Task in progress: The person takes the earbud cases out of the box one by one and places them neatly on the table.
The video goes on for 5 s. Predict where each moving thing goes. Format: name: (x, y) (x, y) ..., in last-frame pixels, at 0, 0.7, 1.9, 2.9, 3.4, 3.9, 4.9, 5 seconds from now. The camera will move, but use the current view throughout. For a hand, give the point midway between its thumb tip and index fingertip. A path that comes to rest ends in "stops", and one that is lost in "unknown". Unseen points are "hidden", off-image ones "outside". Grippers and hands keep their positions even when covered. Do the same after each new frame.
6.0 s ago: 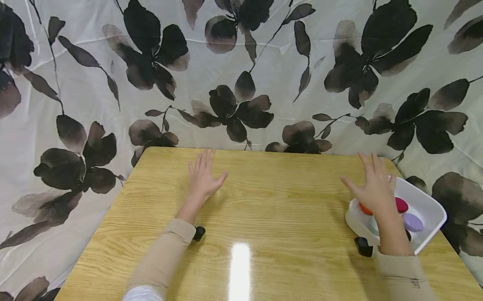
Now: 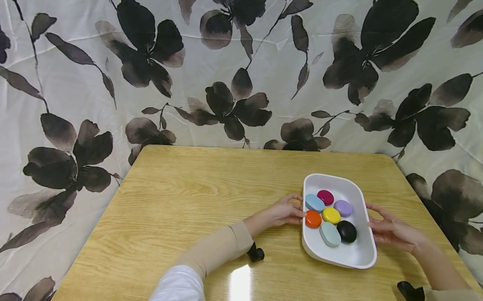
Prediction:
white plastic box: (339, 221) (308, 229) (286, 233) stops
light blue oval earbud case: (315, 202) (286, 209) (268, 213) (268, 213) (269, 215) (269, 217) (268, 193) (261, 189)
pale mint oval earbud case: (330, 234) (302, 241) (280, 246) stops
orange round earbud case: (312, 219) (284, 227) (263, 231) stops
yellow round earbud case: (331, 216) (303, 221) (282, 224) stops
black round earbud case: (346, 232) (319, 238) (297, 241) stops
left hand: (312, 208) (282, 217) (260, 222) (279, 204) (279, 217) (278, 219) (275, 191) (269, 187)
right hand: (376, 216) (344, 219) (320, 221) unknown

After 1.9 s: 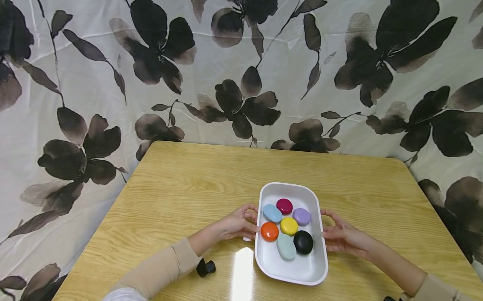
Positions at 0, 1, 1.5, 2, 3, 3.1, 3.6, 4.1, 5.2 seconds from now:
light blue oval earbud case: (272, 213) (272, 213) (274, 216) (275, 218) (275, 193) (268, 189) (245, 186) (242, 191) (240, 191)
left hand: (266, 222) (285, 205) (285, 218) (284, 220) (282, 192) (276, 188) (253, 186) (249, 191) (289, 211)

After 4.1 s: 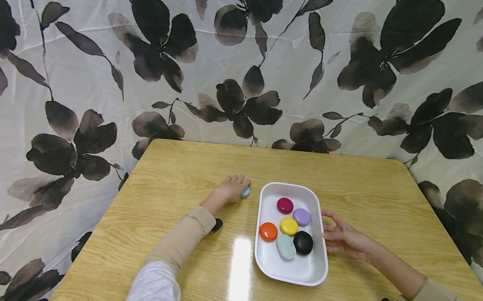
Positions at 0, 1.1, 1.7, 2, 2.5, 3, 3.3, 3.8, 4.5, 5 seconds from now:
pale mint oval earbud case: (286, 247) (286, 247) (286, 247) (288, 254) (288, 253) (291, 248) (279, 213) (234, 184) (222, 189) (221, 188)
left hand: (249, 190) (290, 211) (298, 251) (297, 254) (297, 254) (299, 248) (287, 216) (244, 186) (232, 190) (232, 188)

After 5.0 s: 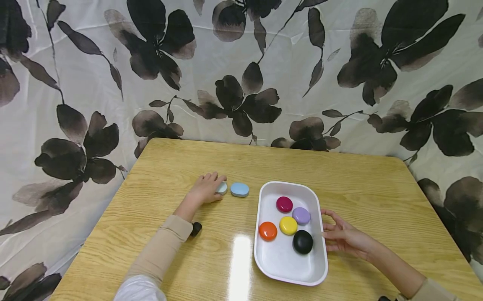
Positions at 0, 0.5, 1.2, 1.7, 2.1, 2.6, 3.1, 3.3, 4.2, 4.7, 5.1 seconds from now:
orange round earbud case: (268, 231) (268, 231) (268, 231) (273, 235) (275, 236) (277, 208) (226, 176) (210, 176) (202, 187) stops
left hand: (231, 188) (257, 189) (285, 234) (284, 237) (285, 236) (285, 209) (236, 177) (220, 175) (212, 186) (217, 182) (255, 186)

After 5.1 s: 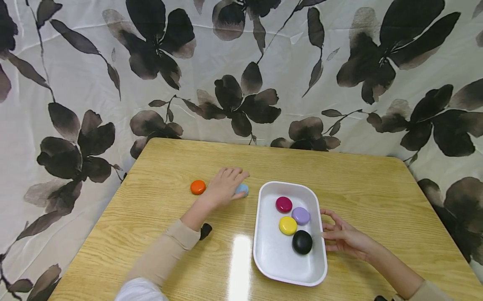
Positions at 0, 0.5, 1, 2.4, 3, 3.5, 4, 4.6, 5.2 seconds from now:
yellow round earbud case: (288, 226) (288, 226) (291, 229) (264, 202) (202, 180) (183, 181) stops
left hand: (253, 184) (293, 215) (302, 230) (275, 204) (212, 178) (193, 180) (191, 181) (203, 174) (271, 191)

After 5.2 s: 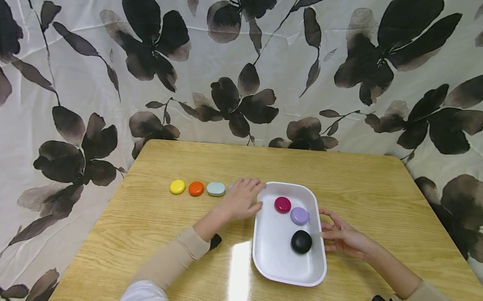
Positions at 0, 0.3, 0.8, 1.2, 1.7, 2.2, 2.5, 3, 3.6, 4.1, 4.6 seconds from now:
black round earbud case: (301, 242) (301, 242) (301, 242) (303, 242) (302, 241) (298, 239) (290, 224) (257, 198) (238, 210) stops
left hand: (269, 194) (295, 216) (311, 237) (312, 241) (312, 244) (308, 241) (299, 226) (267, 201) (249, 213) stops

